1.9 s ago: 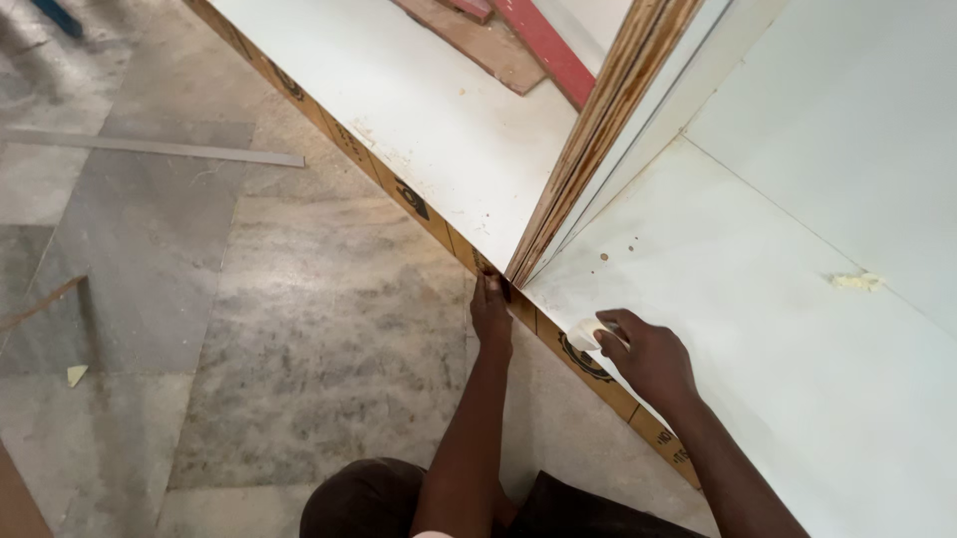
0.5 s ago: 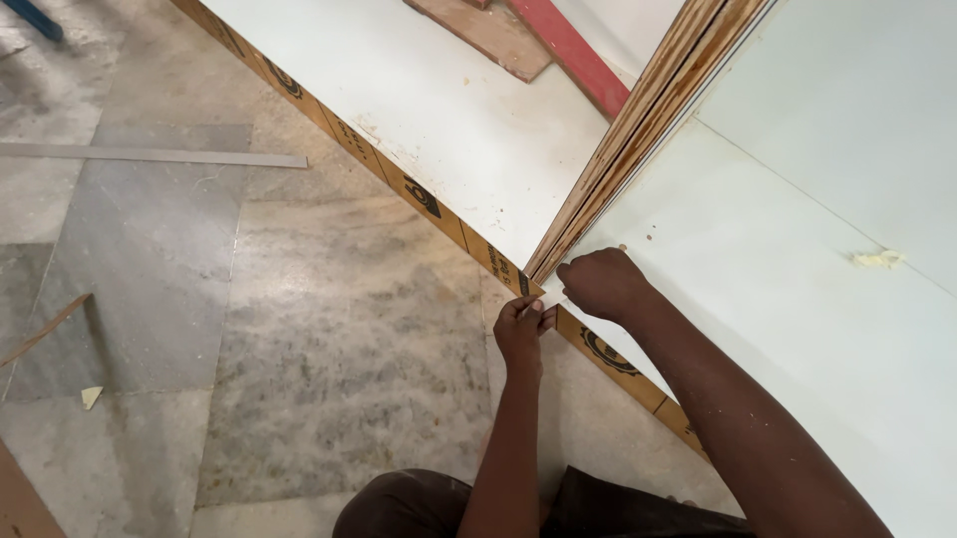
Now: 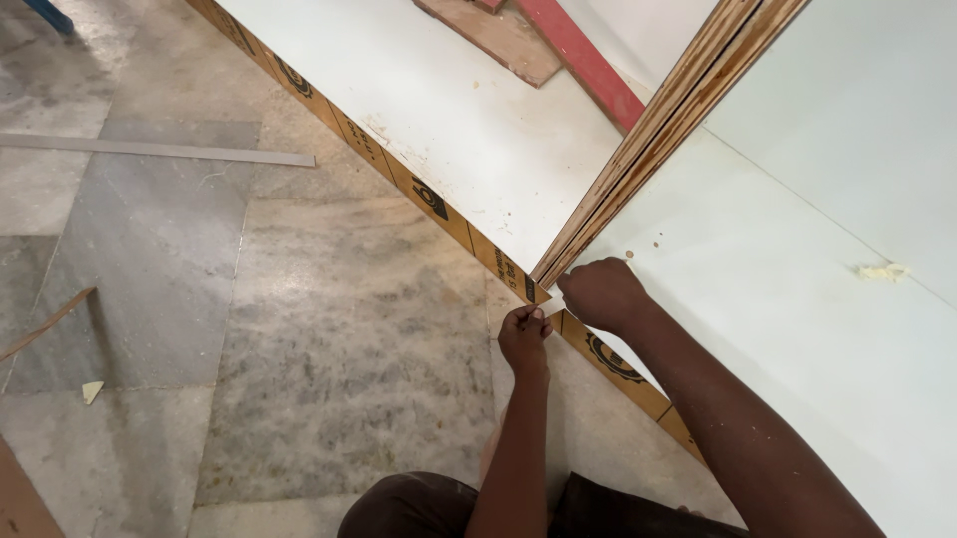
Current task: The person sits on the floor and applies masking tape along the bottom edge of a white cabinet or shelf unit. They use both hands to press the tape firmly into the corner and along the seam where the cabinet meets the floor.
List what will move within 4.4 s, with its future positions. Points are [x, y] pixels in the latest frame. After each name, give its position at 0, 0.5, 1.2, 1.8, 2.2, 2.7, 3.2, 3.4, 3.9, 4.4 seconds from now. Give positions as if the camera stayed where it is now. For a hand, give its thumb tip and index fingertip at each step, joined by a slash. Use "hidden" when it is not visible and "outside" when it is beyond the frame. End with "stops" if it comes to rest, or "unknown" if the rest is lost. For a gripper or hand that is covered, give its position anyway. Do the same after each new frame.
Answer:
roll of masking tape: hidden [601, 272] [606, 269] [607, 258] [620, 260] [623, 262] [627, 264] [631, 270] [636, 288] [687, 284]
left hand: [538, 308]/[537, 306] [540, 305]/[537, 304] [541, 303]/[540, 303] [542, 304]/[532, 312] [579, 309]/[543, 306] [564, 303]/[540, 305] [563, 282]/[532, 307] [566, 283]/[531, 308] [567, 285]/[535, 307] [575, 283]/[529, 312]
right hand: [578, 293]/[579, 292] [573, 298]/[575, 297] [577, 295]/[578, 291] [578, 290]/[579, 284] [586, 289]/[583, 281] [588, 284]/[596, 272] [572, 282]/[582, 279] [571, 283]/[586, 276] [572, 293]/[582, 289] [680, 277]/[680, 282]

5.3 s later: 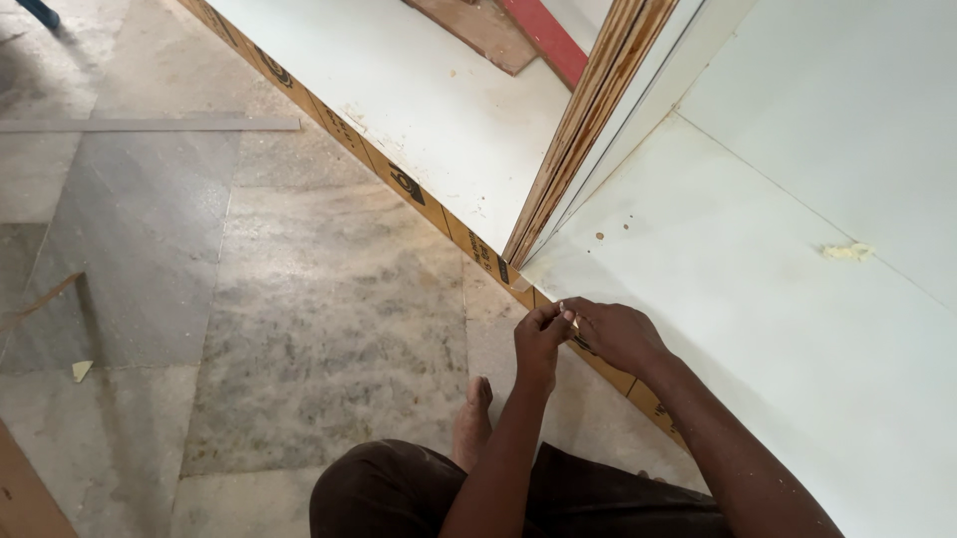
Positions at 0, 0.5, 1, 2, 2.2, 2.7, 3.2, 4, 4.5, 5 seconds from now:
roll of masking tape: [576, 323] [589, 296] [582, 272] hidden hidden [632, 265] [624, 263] [644, 287] [595, 358] [609, 308]
left hand: [568, 313]/[567, 311] [533, 312]/[534, 316] [540, 308]/[545, 314] [540, 309]/[557, 322] [537, 309]/[555, 327] [566, 296]/[525, 307] [568, 289]/[529, 307] [570, 311]/[523, 322] [585, 344]/[585, 345] [552, 329]/[552, 330]
right hand: [574, 320]/[564, 305] [570, 313]/[580, 303] [563, 303]/[572, 298] [571, 290]/[571, 291] [581, 283]/[575, 286] [577, 287]/[583, 275] [568, 291]/[579, 278] [626, 294]/[638, 276] [594, 370]/[578, 335] [589, 329]/[604, 319]

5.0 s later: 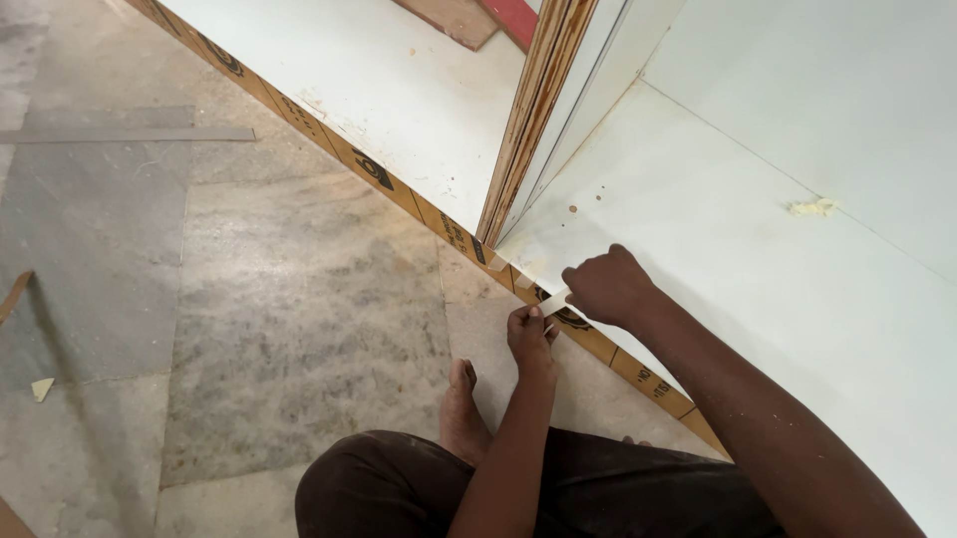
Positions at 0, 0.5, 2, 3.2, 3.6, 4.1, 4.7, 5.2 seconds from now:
roll of masking tape: [589, 282] hidden [627, 254] [687, 328] [696, 354] [691, 340] [678, 341] [669, 346]
left hand: [535, 309]/[535, 311] [540, 309]/[541, 314] [562, 291]/[518, 305] [616, 327]/[545, 324] [590, 315]/[530, 314] [520, 306]/[503, 292] [517, 290]/[492, 278] [499, 279]/[486, 272]
right hand: [571, 305]/[584, 294] [574, 287]/[579, 294] [579, 282]/[588, 279] [678, 307]/[685, 293] [692, 334]/[697, 321] [681, 332]/[686, 318] [668, 330]/[671, 315] [662, 330]/[658, 317]

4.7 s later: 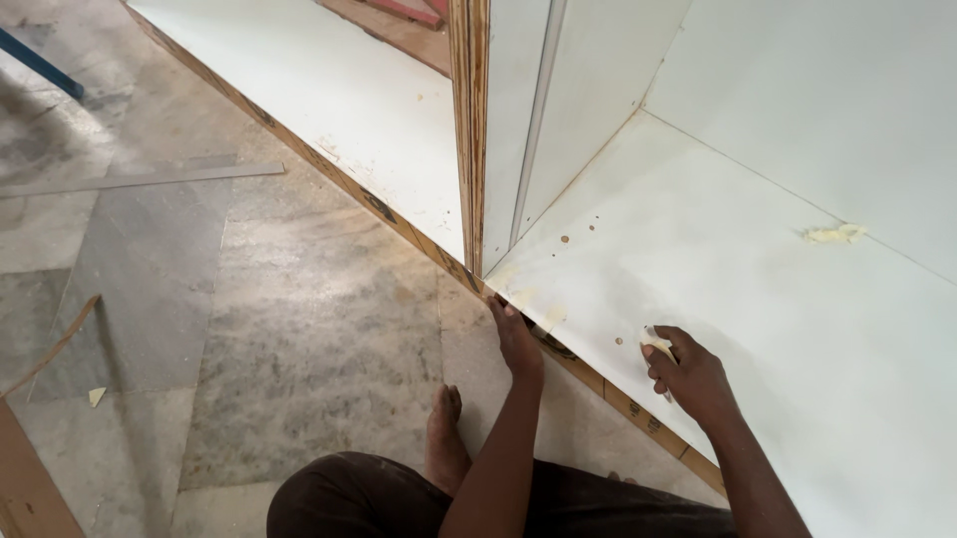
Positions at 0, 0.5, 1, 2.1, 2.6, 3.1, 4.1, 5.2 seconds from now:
roll of masking tape: [658, 359] [648, 364] [603, 374] [591, 317] hidden hidden [637, 290] [706, 329]
left hand: [508, 308]/[491, 297] [496, 298]/[489, 292] [589, 367]/[584, 349] [561, 345]/[560, 350] [561, 349]/[561, 349] [564, 347]/[559, 355] [587, 326]/[545, 348] [589, 338]/[546, 349]
right hand: [644, 347]/[656, 334] [638, 347]/[640, 335] [595, 389]/[582, 358] [583, 341]/[594, 340] [577, 340]/[588, 335] [586, 331]/[599, 331] [581, 330]/[594, 318] [688, 323]/[710, 313]

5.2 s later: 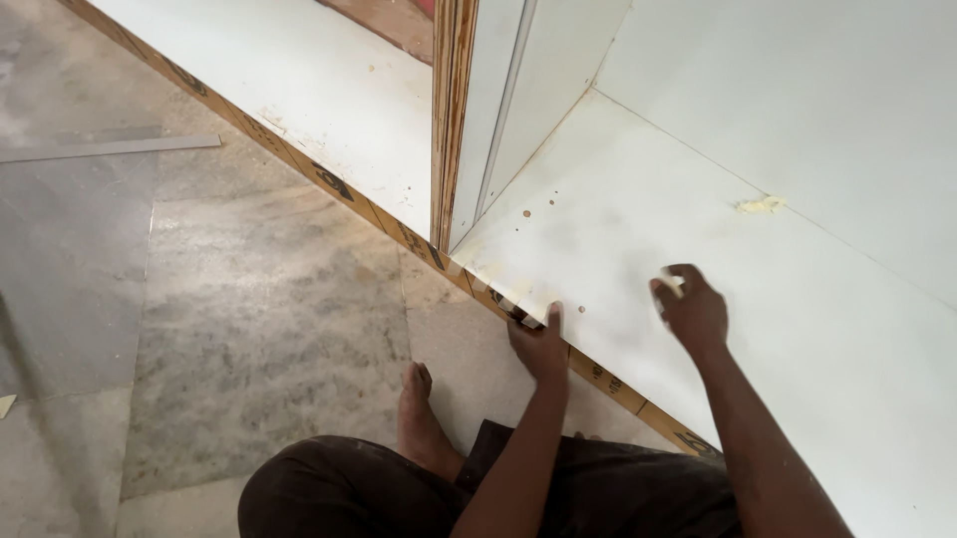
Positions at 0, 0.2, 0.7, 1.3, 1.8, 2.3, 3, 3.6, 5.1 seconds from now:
roll of masking tape: [667, 290] [620, 330] [584, 378] [596, 321] hidden hidden [634, 276] [635, 301] [644, 344]
left hand: [557, 306]/[513, 321] [552, 352]/[547, 343] [575, 373]/[576, 372] [555, 345]/[554, 346] [556, 341]/[552, 344] [549, 342]/[562, 359] [569, 329]/[530, 344] [575, 313]/[533, 345] [566, 351]/[545, 345]
right hand: [652, 285]/[669, 276] [597, 343]/[611, 316] [574, 408]/[573, 348] [584, 347]/[590, 329] [586, 339]/[592, 330] [587, 320]/[590, 315] [587, 304]/[594, 302] [575, 317]/[588, 307] [648, 311]/[654, 313]

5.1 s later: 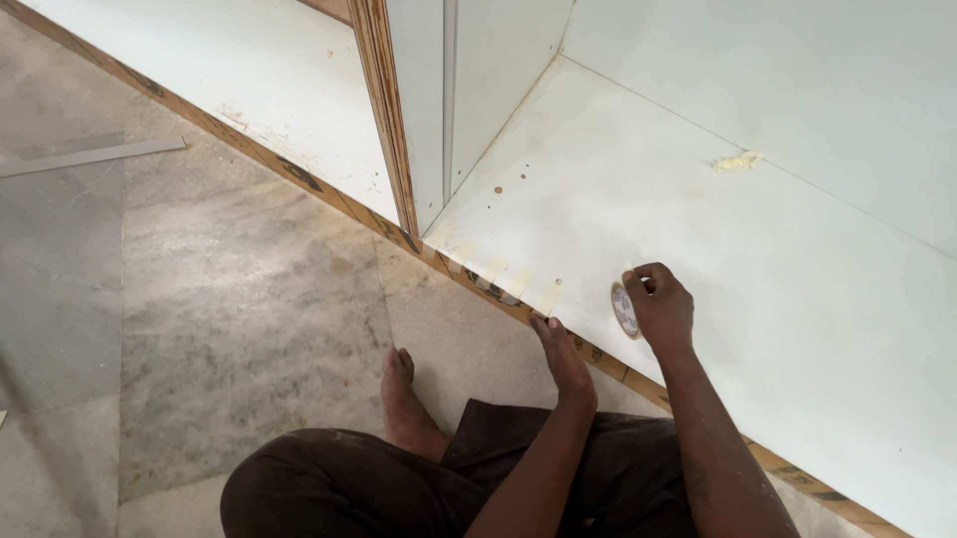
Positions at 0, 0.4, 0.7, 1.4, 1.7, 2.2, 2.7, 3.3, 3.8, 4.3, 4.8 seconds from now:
roll of masking tape: [627, 308] [622, 312] [616, 312] [613, 310] [610, 308] [611, 309] [612, 311] [611, 304] [597, 324] [592, 334] [614, 323]
left hand: [549, 319]/[531, 316] [522, 313]/[527, 305] [534, 310]/[518, 314] [494, 299]/[475, 299] [496, 292]/[486, 296] [467, 280]/[472, 289] [455, 270]/[452, 261] [468, 295]/[453, 278] [594, 316]/[585, 304] [567, 320]/[564, 325] [551, 340]/[553, 345]
right hand: [628, 275]/[636, 276] [621, 278]/[629, 280] [615, 279]/[623, 280] [612, 278]/[620, 280] [607, 276]/[616, 278] [605, 278]/[613, 281] [604, 279]/[611, 281] [610, 281]/[617, 276] [592, 339]/[590, 308] [578, 341]/[587, 306] [605, 353]/[605, 329]

